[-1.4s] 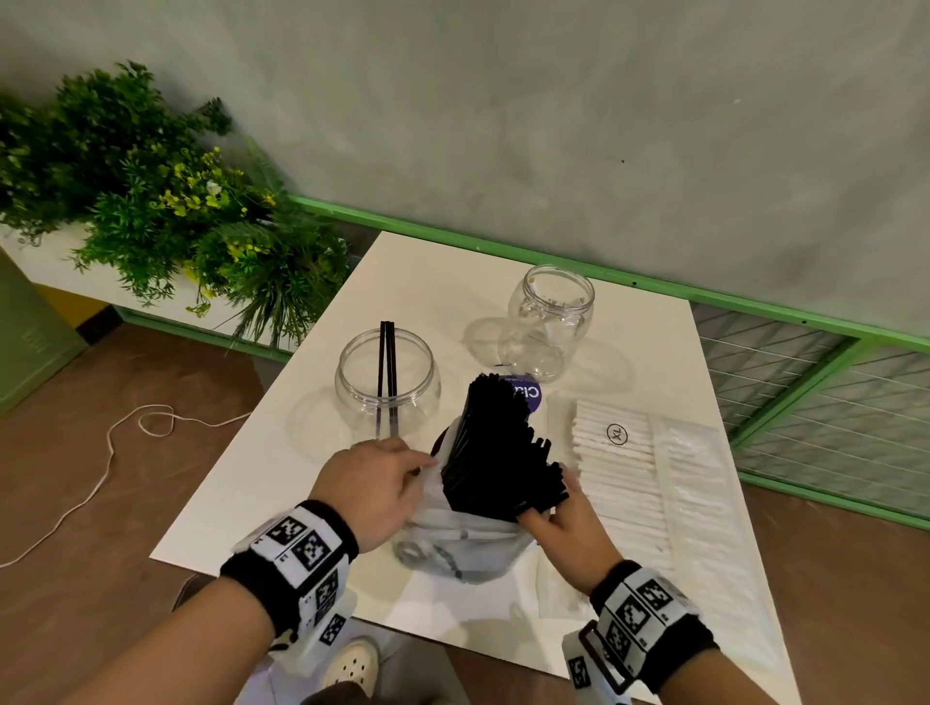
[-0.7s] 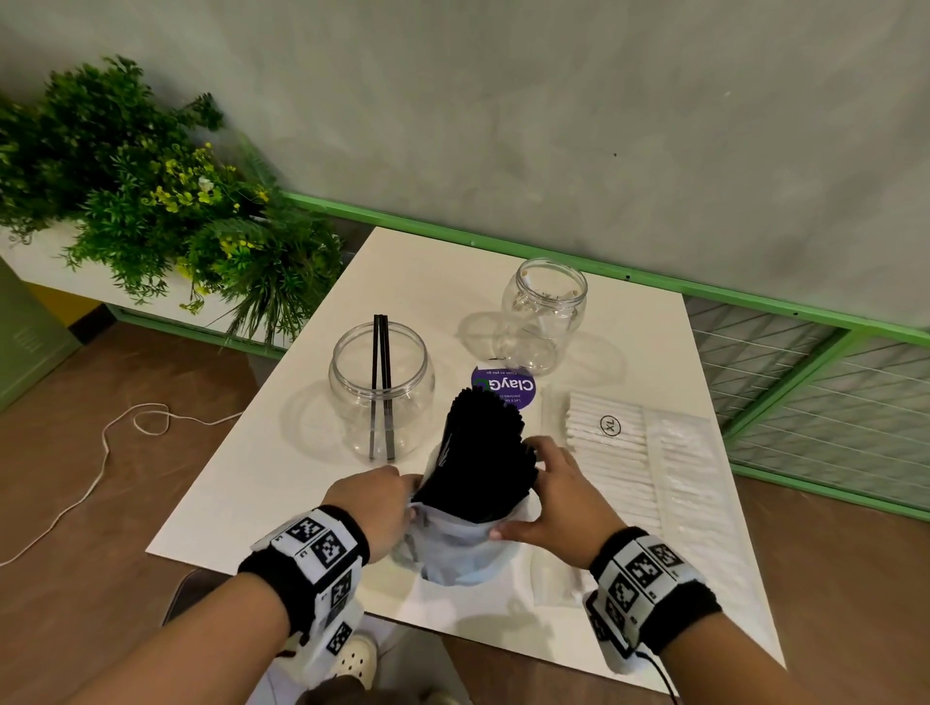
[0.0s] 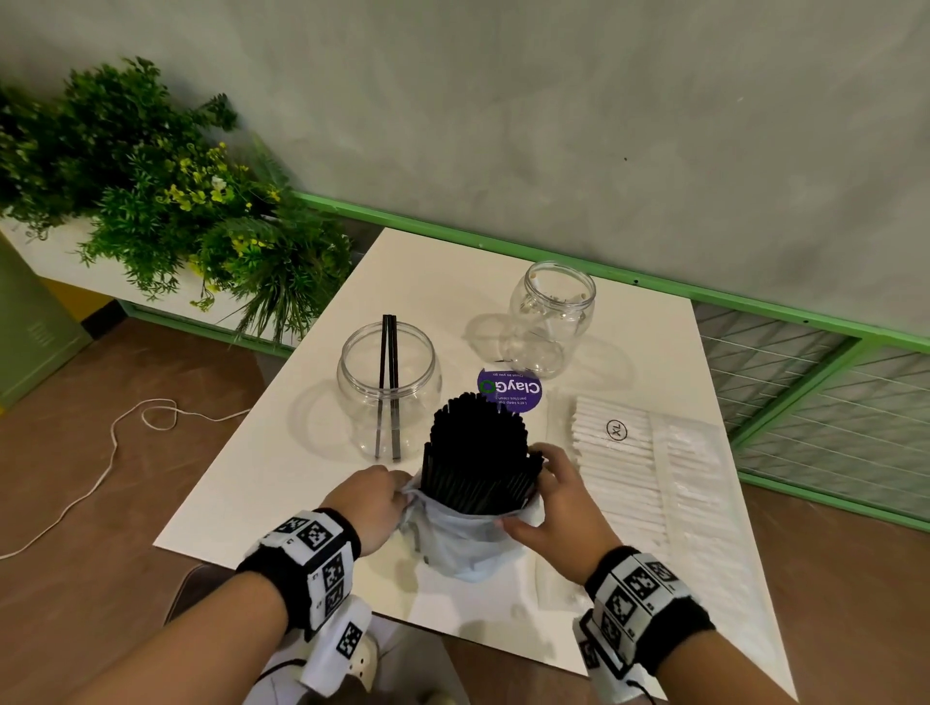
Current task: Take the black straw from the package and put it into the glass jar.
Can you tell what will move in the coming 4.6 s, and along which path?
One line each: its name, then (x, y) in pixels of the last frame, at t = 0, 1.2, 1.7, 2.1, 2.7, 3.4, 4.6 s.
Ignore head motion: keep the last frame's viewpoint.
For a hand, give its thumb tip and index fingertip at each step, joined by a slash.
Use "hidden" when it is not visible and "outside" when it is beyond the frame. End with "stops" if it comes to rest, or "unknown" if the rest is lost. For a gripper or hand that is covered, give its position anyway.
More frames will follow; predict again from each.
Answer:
plastic package of black straws: (469, 494) (425, 506) (250, 453) (241, 426) (245, 417) (248, 424) (254, 416)
bunch of black straws: hidden hidden hidden hidden hidden (302, 402) (296, 344)
left hand: (401, 488)/(397, 507) (426, 528)/(415, 461) (248, 452)/(248, 404) (226, 422)/(240, 376) (236, 417)/(255, 391) (249, 425)/(236, 404) (250, 419)/(244, 402)
right hand: (500, 520)/(509, 478) (421, 557)/(431, 451) (253, 494)/(252, 402) (247, 448)/(275, 409) (268, 422)/(278, 370) (269, 412)/(287, 403) (302, 318)/(283, 276)

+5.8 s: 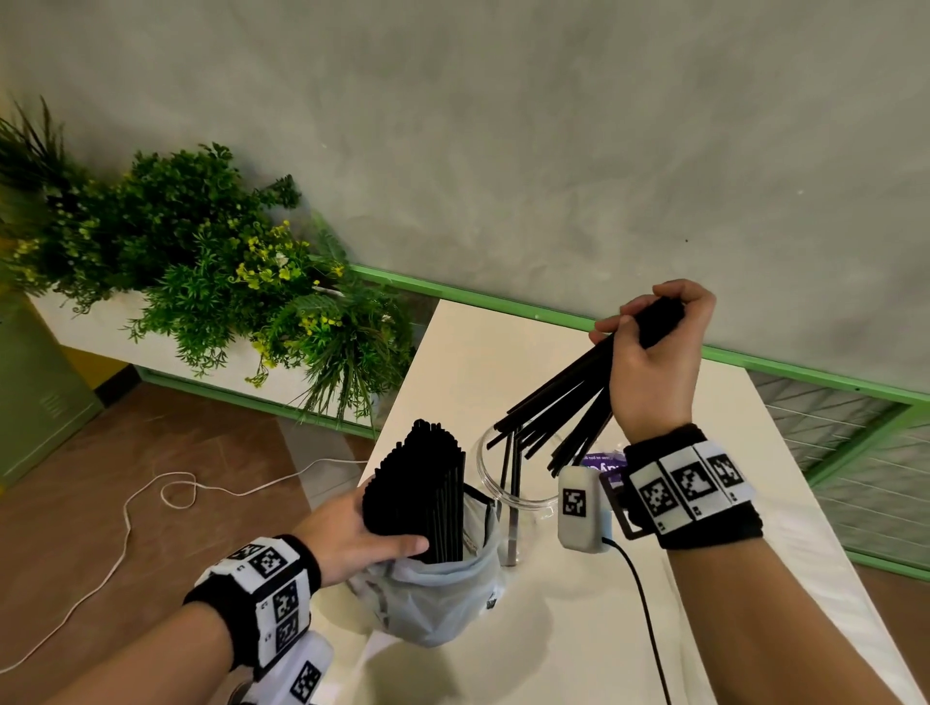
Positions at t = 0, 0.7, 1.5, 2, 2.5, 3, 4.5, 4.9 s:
plastic package of black straws: (429, 541) (428, 540) (422, 538) (423, 537) (423, 541) (422, 541) (417, 549) (407, 554)
bunch of black straws: (584, 387) (560, 402) (523, 453) (526, 473) (521, 479) (521, 470) (516, 480) (516, 480)
left hand: (431, 546)/(407, 507) (431, 542)/(410, 508) (428, 536)/(409, 500) (424, 537)/(407, 497) (425, 538)/(405, 491) (425, 538)/(406, 485) (421, 553)/(407, 491) (402, 589)/(391, 529)
right hand: (636, 328)/(656, 290) (590, 345)/(602, 312) (532, 398)/(543, 388) (576, 433)/(550, 391) (535, 427)/(535, 419) (525, 429)/(524, 415) (494, 454)/(503, 410) (410, 550)/(461, 451)

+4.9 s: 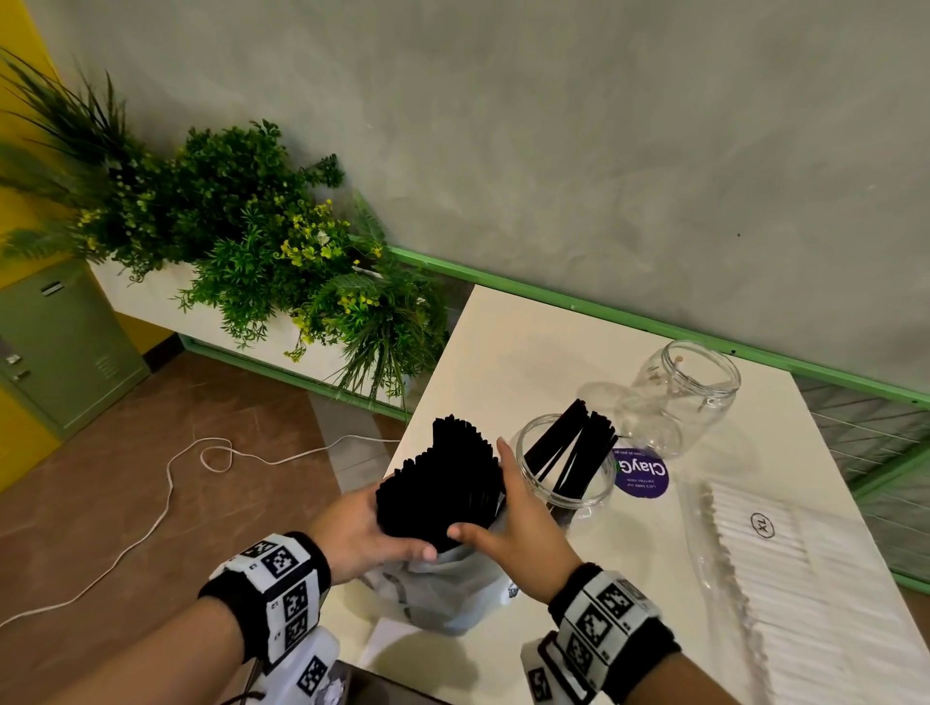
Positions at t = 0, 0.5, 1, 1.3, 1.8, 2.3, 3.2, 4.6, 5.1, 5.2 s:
bunch of black straws: hidden hidden hidden hidden hidden (489, 503) (521, 441) (590, 423) (563, 466) (565, 465)
left hand: (440, 562)/(428, 505) (373, 544)/(372, 540) (392, 541)/(402, 523) (432, 546)/(417, 494) (410, 532)/(386, 533) (435, 546)/(412, 506) (434, 541)/(419, 497) (434, 550)/(427, 488) stops
right hand: (447, 527)/(499, 435) (431, 575)/(464, 473) (462, 549)/(468, 505) (471, 538)/(469, 504) (455, 527)/(469, 473) (453, 518)/(475, 504) (526, 399)/(541, 341) (621, 372)/(634, 352) (586, 413)/(586, 399) (594, 410)/(596, 387)

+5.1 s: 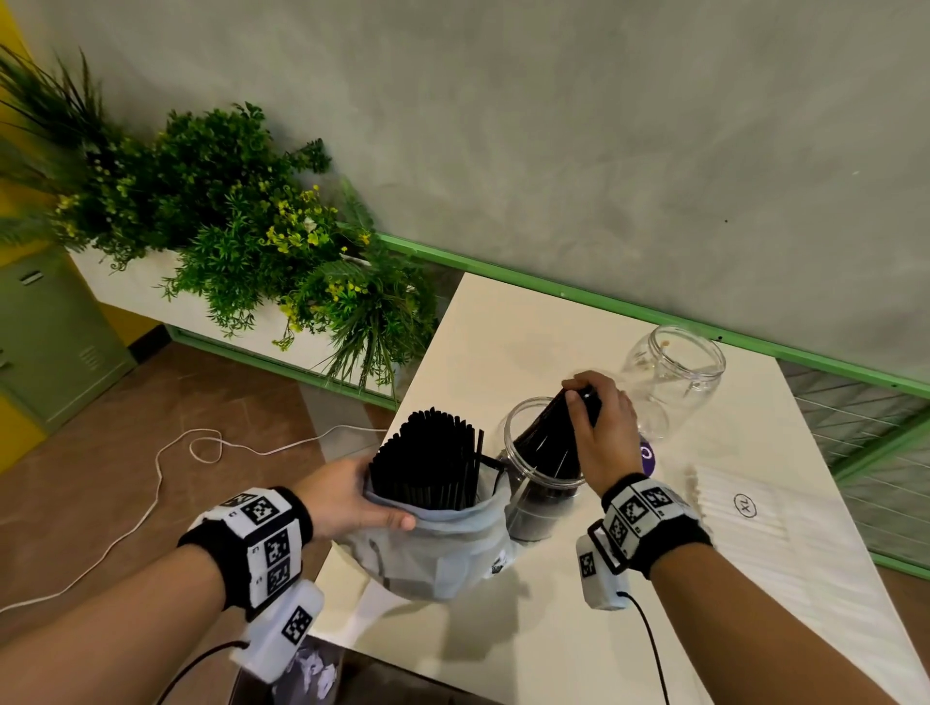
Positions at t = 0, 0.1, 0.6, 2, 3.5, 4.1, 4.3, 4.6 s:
plastic package of black straws: (429, 509) (428, 508) (430, 504) (427, 510) (424, 506) (409, 511) stops
bunch of black straws: (549, 448) (551, 447) (567, 433) (541, 450) (540, 446) (537, 429) stops
left hand: (416, 526)/(410, 469) (417, 524)/(412, 468) (418, 522)/(414, 469) (422, 528)/(410, 471) (413, 525)/(409, 475) (387, 513)/(364, 514) (382, 500)/(371, 516) (392, 516)/(382, 491)
right hand: (572, 395)/(572, 382) (580, 392)/(582, 370) (507, 464)/(509, 441) (527, 428)/(531, 386) (544, 390)/(543, 381) (417, 524)/(458, 431) (407, 513)/(441, 431) (417, 502)/(438, 456)

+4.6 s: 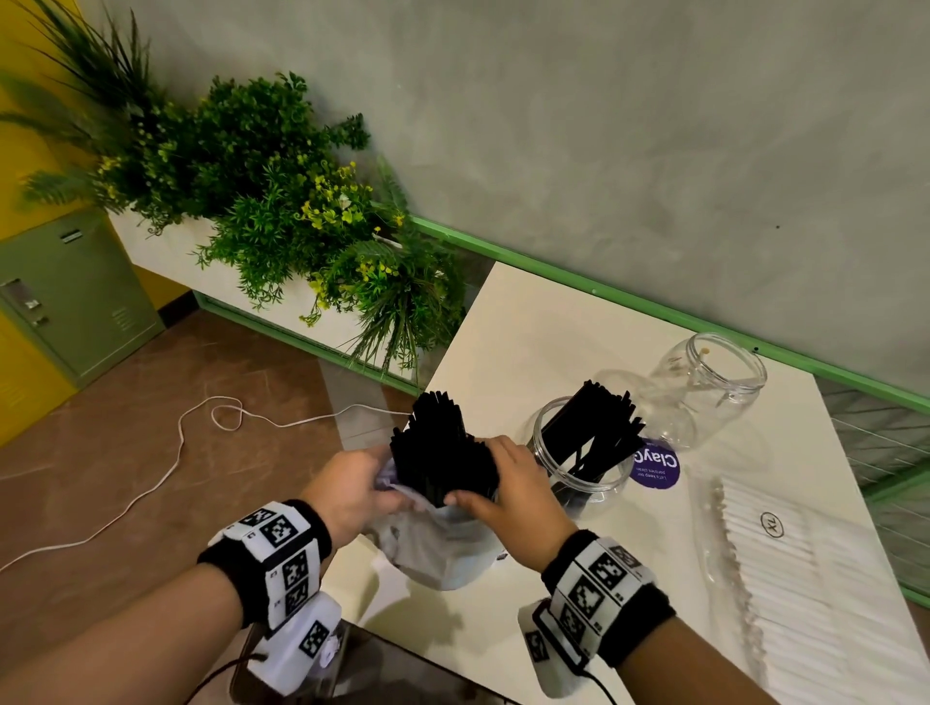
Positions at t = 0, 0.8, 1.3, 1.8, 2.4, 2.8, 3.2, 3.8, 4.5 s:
bunch of black straws: hidden (517, 457) (526, 457) (524, 474) (522, 447) (573, 396) (667, 367) (636, 415) (567, 449)
left hand: (418, 504)/(411, 479) (445, 510)/(427, 479) (444, 511)/(429, 476) (439, 512)/(432, 464) (444, 506)/(426, 470) (439, 499)/(424, 470) (438, 497)/(423, 465) stops
right hand: (444, 492)/(467, 448) (487, 446)/(497, 424) (513, 434)/(518, 399) (505, 470)/(504, 451) (519, 414)/(504, 394) (601, 314)/(608, 290) (749, 296)/(775, 280) (699, 380)/(691, 356) (580, 419)/(583, 398)

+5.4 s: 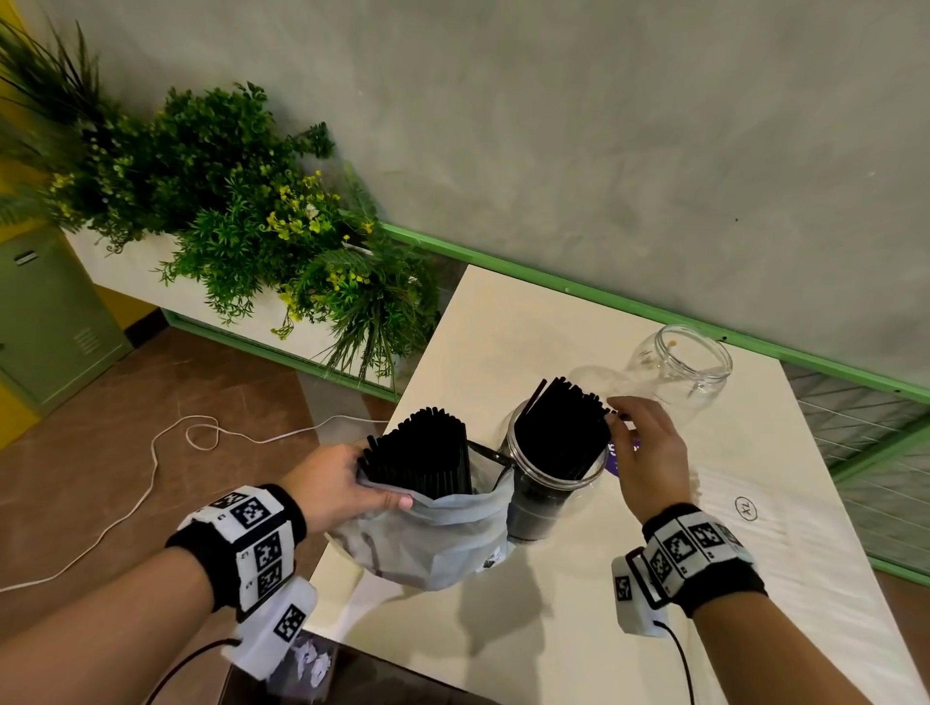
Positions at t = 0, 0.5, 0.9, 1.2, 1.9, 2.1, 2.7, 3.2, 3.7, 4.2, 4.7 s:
plastic package of black straws: (424, 500) (426, 498) (428, 500) (426, 498) (422, 498) (421, 496) (419, 500) (400, 512) (415, 505) (425, 509) (430, 512)
left hand: (416, 505)/(402, 475) (417, 503)/(405, 463) (418, 501)/(406, 461) (416, 500)/(404, 464) (415, 498)/(400, 463) (416, 497)/(397, 469) (410, 510)/(396, 475) (359, 510)/(362, 495) (367, 489)/(362, 499) (402, 508)/(399, 477) (439, 521)/(424, 470)
right hand: (614, 417)/(608, 403) (548, 423)/(595, 362) (529, 405)/(545, 387) (541, 394)/(558, 377) (526, 397)/(535, 382) (543, 378)/(548, 374) (479, 448)/(493, 380) (433, 534)/(445, 461) (450, 526)/(458, 502) (427, 519)/(450, 448) (436, 516)/(448, 446)

